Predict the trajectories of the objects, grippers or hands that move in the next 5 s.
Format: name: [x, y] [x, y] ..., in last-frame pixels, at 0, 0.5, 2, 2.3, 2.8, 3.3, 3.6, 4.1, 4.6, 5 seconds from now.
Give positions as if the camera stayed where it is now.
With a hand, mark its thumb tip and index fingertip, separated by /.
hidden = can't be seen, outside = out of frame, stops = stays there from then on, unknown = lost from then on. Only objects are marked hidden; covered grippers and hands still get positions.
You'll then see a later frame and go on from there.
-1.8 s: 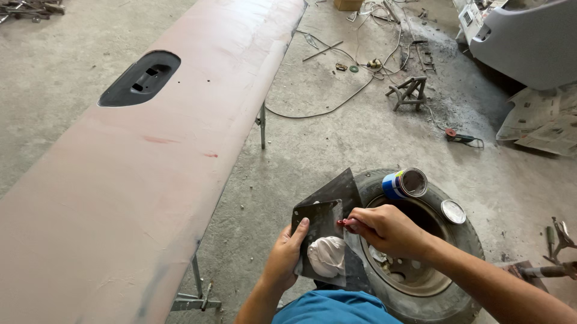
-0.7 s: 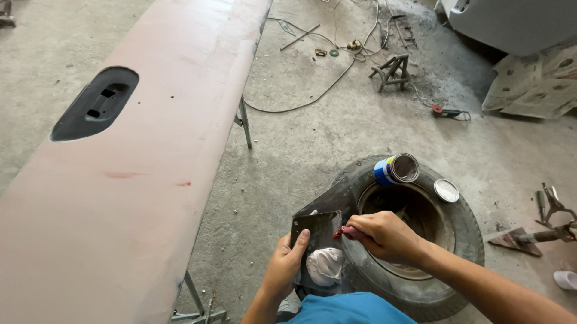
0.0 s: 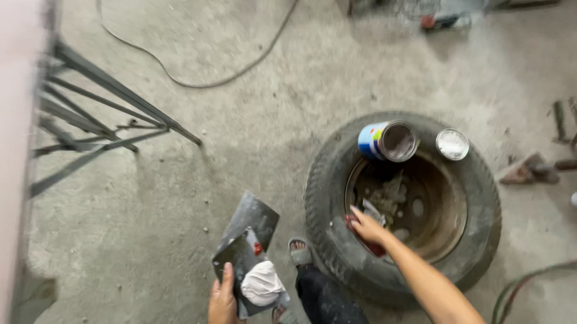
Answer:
metal putty plate with body filler: [251, 274] [251, 299] outside outside outside outside outside outside outside outside
metal spreader with black grip: [252, 221] [233, 242] outside outside outside outside outside outside outside outside
red hardener tube: [365, 236] [324, 149] hidden [329, 216] stops
left hand: [228, 262]/[239, 258] [222, 306]/[229, 285] outside outside outside outside outside outside outside outside
right hand: [347, 218]/[344, 200] [320, 141]/[320, 127] outside outside outside outside outside outside outside outside

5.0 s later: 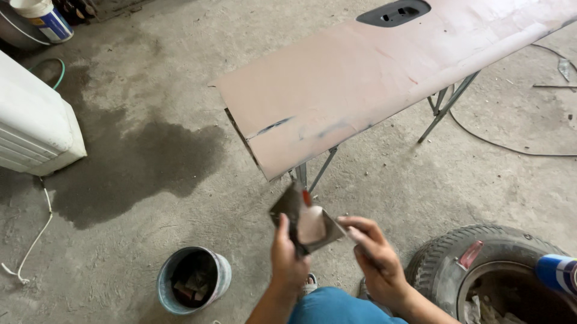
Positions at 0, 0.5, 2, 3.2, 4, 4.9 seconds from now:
metal putty plate with body filler: [306, 219] [303, 226] [301, 236] [275, 227] [264, 210] [293, 227]
metal spreader with black grip: [359, 245] [351, 202] [350, 245] [320, 246] [324, 255] [340, 228]
left hand: [276, 213]/[294, 206] [291, 219]/[299, 224] [289, 229]/[303, 230] [258, 222]/[274, 216] [249, 210]/[263, 205] [272, 218]/[286, 215]
right hand: [357, 252]/[344, 237] [356, 227]/[323, 210] [345, 264]/[308, 254] [322, 268]/[287, 257] [331, 279]/[300, 261] [331, 255]/[298, 242]

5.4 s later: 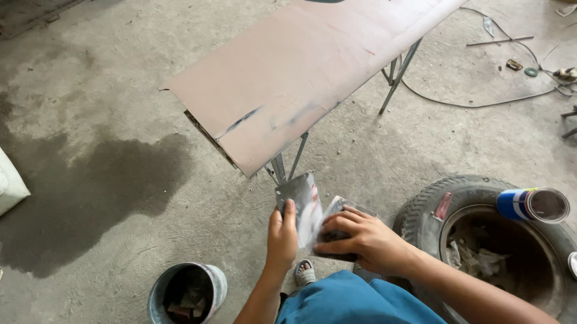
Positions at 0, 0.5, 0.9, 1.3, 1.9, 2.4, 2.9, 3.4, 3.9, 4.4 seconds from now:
metal putty plate with body filler: [299, 210] [310, 212] [299, 207] [320, 216] [296, 215] [338, 204] [363, 210] [341, 195] [357, 193] [360, 193]
metal spreader with black grip: [344, 229] [344, 224] [358, 208] [360, 186] [345, 220] [419, 188] [409, 185] [428, 208] [436, 170] [419, 171]
left hand: [287, 201]/[297, 199] [292, 205]/[316, 199] [281, 203]/[293, 196] [305, 209]/[314, 209] [278, 212]/[299, 212] [318, 194]/[329, 190] [355, 201]/[360, 199] [322, 191]/[334, 190] [338, 186]/[347, 182] [349, 185]/[355, 186]
right hand: [352, 253]/[317, 249] [343, 236]/[329, 221] [349, 230]/[328, 222] [352, 209]/[329, 207] [343, 245]/[343, 232] [412, 217]/[388, 199] [406, 215]/[377, 203] [432, 232]/[425, 218] [446, 193]/[407, 182] [413, 187]/[385, 180]

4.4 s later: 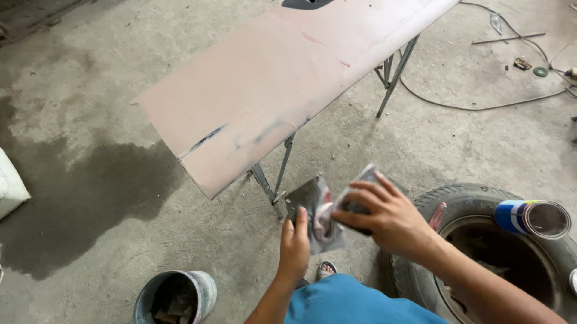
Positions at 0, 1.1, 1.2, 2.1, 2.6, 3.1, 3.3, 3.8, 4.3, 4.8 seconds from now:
metal putty plate with body filler: [315, 216] [319, 219] [326, 222] [319, 214] [315, 210] [299, 205] [307, 220] [315, 207] [328, 217] [320, 221]
metal spreader with black grip: [365, 199] [383, 191] [373, 186] [389, 212] [368, 209] [363, 237] [364, 245] [384, 202] [366, 203] [363, 249]
left hand: [301, 209]/[313, 207] [298, 212]/[312, 210] [309, 213]/[317, 211] [297, 205]/[318, 200] [301, 206]/[307, 205] [276, 199]/[287, 198] [290, 213]/[307, 211] [293, 201]/[303, 200] [317, 212]/[328, 211] [303, 211]/[323, 205]
right hand: [361, 215]/[328, 209] [386, 208]/[354, 198] [370, 207]/[341, 199] [384, 225]/[357, 214] [377, 231]/[338, 224] [375, 270]/[338, 255] [363, 259]/[355, 246] [378, 226]/[359, 215] [366, 227]/[335, 223] [361, 265]/[358, 256]

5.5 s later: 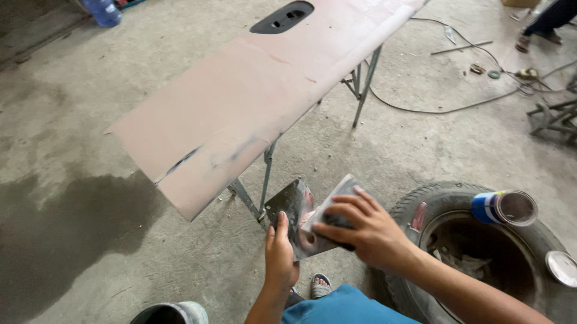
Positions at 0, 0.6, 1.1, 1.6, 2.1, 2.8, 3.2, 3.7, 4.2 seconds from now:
metal putty plate with body filler: [298, 220] [277, 214] [307, 222] [310, 230] [267, 214] [292, 228] [308, 227] [281, 222] [295, 222]
metal spreader with black grip: [341, 211] [347, 239] [370, 204] [353, 207] [339, 240] [341, 221] [342, 203] [338, 244] [358, 197]
left hand: [279, 218]/[289, 214] [259, 216]/[268, 212] [284, 217]/[301, 211] [297, 221]/[308, 219] [252, 217]/[260, 209] [272, 224]/[282, 221] [295, 221]/[305, 221] [258, 223]/[272, 216] [272, 219]/[284, 212]
right hand: [347, 235]/[317, 227] [354, 268]/[330, 258] [381, 229]/[345, 222] [349, 230]/[322, 226] [362, 262]/[323, 252] [349, 241]/[313, 240] [345, 231]/[314, 226] [344, 258]/[331, 247] [360, 219]/[335, 208]

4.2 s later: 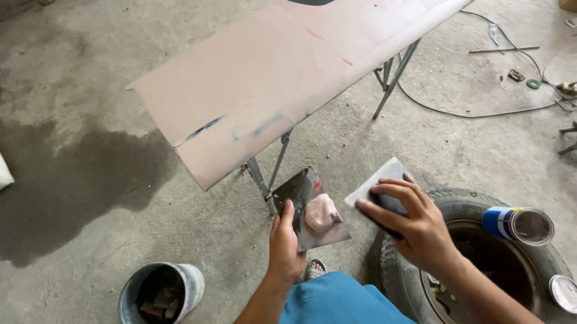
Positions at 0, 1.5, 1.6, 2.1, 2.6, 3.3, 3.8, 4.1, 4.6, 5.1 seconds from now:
metal putty plate with body filler: [310, 210] [310, 200] [304, 197] [279, 194] [255, 211] [241, 203] [251, 196] [274, 217] [255, 209] [264, 216]
metal spreader with black grip: [384, 194] [385, 188] [359, 201] [304, 200] [236, 224] [260, 221] [268, 250] [273, 248] [302, 231] [241, 247]
left hand: [288, 204]/[300, 198] [287, 191]/[300, 188] [285, 188]/[297, 187] [273, 183]/[285, 189] [246, 194]/[271, 201] [232, 185]/[249, 192] [241, 176]/[256, 188] [261, 202]/[281, 208] [247, 195]/[263, 202] [252, 198]/[272, 203]
right hand: [381, 218]/[359, 203] [390, 214]/[354, 198] [358, 224]/[325, 211] [284, 216]/[266, 205] [233, 252]/[224, 234] [259, 250]/[228, 215] [258, 269]/[232, 249] [273, 261]/[270, 246] [302, 254]/[280, 234] [241, 258]/[241, 237]

